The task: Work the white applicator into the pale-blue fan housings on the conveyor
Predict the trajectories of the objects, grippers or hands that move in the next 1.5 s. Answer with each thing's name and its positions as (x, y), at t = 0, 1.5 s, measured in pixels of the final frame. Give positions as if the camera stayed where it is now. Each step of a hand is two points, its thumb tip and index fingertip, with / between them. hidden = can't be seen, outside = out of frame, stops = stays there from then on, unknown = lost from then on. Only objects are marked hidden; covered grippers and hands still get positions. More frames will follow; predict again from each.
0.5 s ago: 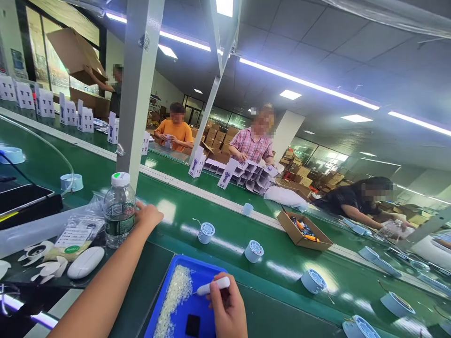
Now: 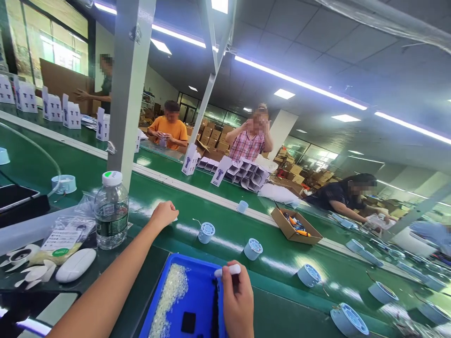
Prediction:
left hand: (176, 211)/(175, 212) (203, 199)/(194, 204)
right hand: (227, 268)/(225, 268) (223, 270)/(223, 283)

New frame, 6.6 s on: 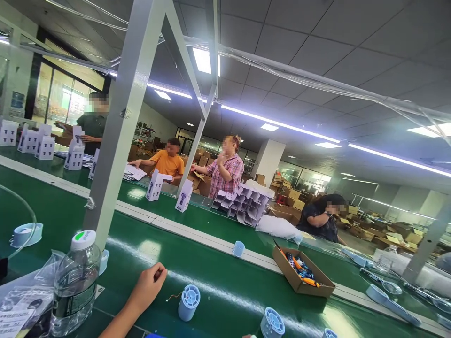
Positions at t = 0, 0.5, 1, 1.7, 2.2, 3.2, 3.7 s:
pale-blue fan housing: (103, 261) (103, 261) (103, 261) hidden hidden (164, 265) (169, 261)
left hand: (168, 270)/(164, 280) (167, 269)/(163, 279) (161, 259)/(160, 265) (138, 267)/(134, 256) (150, 284)/(156, 270) (172, 260)/(165, 243) (178, 249)/(168, 248)

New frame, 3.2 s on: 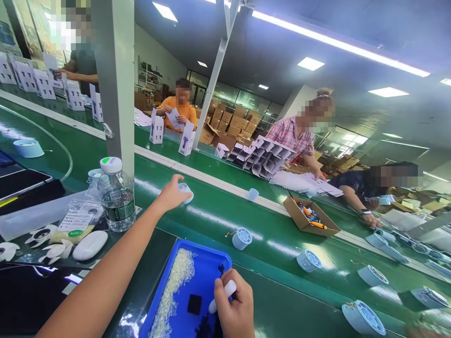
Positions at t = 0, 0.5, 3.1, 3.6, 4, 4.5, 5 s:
white applicator: (223, 295) (220, 290) hidden hidden hidden (220, 264) (216, 256)
pale-blue fan housing: (185, 193) (189, 189) (266, 206) (248, 198) (242, 198) (205, 216) (210, 223)
pale-blue fan housing: (95, 176) (95, 176) (95, 176) (95, 176) (95, 176) (95, 176) (138, 184)
left hand: (191, 193)/(183, 180) (196, 184)/(186, 183) (235, 209)/(228, 209) (225, 219)/(219, 212) (225, 217)/(218, 204) (207, 215)/(210, 207) (160, 198)/(158, 191)

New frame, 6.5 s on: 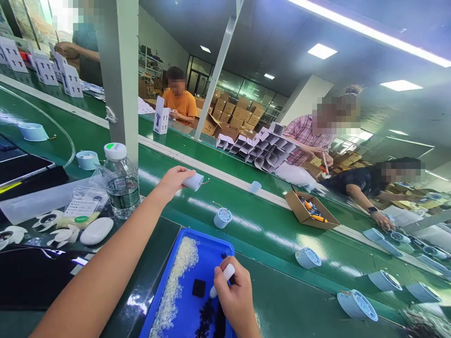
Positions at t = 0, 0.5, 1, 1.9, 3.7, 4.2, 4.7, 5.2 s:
white applicator: (223, 279) (224, 276) (234, 264) (253, 248) hidden hidden hidden hidden
pale-blue fan housing: (194, 180) (194, 179) (221, 192) (258, 208) (272, 228) hidden (362, 271) (316, 300)
left hand: (198, 171)/(190, 173) (197, 170)/(190, 173) (219, 183)/(215, 191) (239, 200)/(233, 207) (258, 219)/(247, 222) (251, 233)/(266, 215) (280, 270)/(284, 252) (244, 209)/(237, 215)
right hand: (218, 267)/(226, 284) (218, 268)/(223, 285) (233, 257)/(232, 264) (256, 248)/(253, 243) unknown

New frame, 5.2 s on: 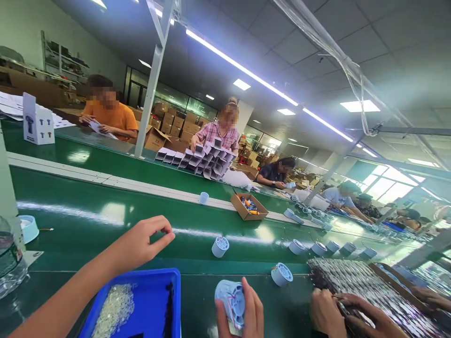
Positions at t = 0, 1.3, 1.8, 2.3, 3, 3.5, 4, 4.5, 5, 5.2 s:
white applicator: hidden hidden hidden (186, 304) (153, 294) (153, 295) (159, 294) (161, 296) (178, 273) (177, 273)
pale-blue fan housing: (231, 302) (170, 248) (130, 251) stops
pale-blue fan housing: (26, 228) (26, 228) (26, 228) (76, 230) outside hidden hidden hidden hidden hidden
left hand: (173, 235)/(169, 243) (167, 266)/(174, 242) (125, 226)/(121, 216) (96, 233)/(93, 220) (122, 204)/(120, 209) (124, 207)/(123, 210) (125, 209)/(124, 212) (126, 209)/(124, 212) (129, 207)/(127, 212) (129, 206)/(129, 211)

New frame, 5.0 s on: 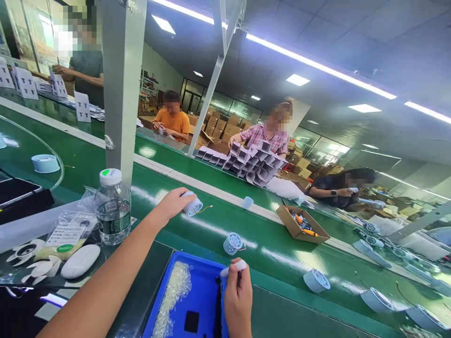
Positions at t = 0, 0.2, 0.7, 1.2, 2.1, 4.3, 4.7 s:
white applicator: (233, 269) (232, 268) (222, 273) (203, 303) (238, 271) (231, 266) (218, 266)
pale-blue fan housing: (192, 205) (193, 204) (193, 206) (202, 215) (227, 235) (201, 224) (201, 228)
pale-blue fan housing: (94, 181) (94, 181) (94, 181) (94, 181) (94, 181) (94, 181) (177, 204)
left hand: (198, 197)/(194, 200) (198, 195)/(196, 199) (200, 197)/(196, 200) (207, 204)/(203, 208) (228, 224)/(217, 225) (202, 225)/(205, 217) (174, 212)/(177, 201)
right hand: (234, 266)/(228, 269) (232, 265)/(226, 269) (220, 270)/(215, 269) (202, 303)/(200, 302) (239, 273)/(236, 264) (232, 272)/(228, 263) (219, 264)/(215, 263)

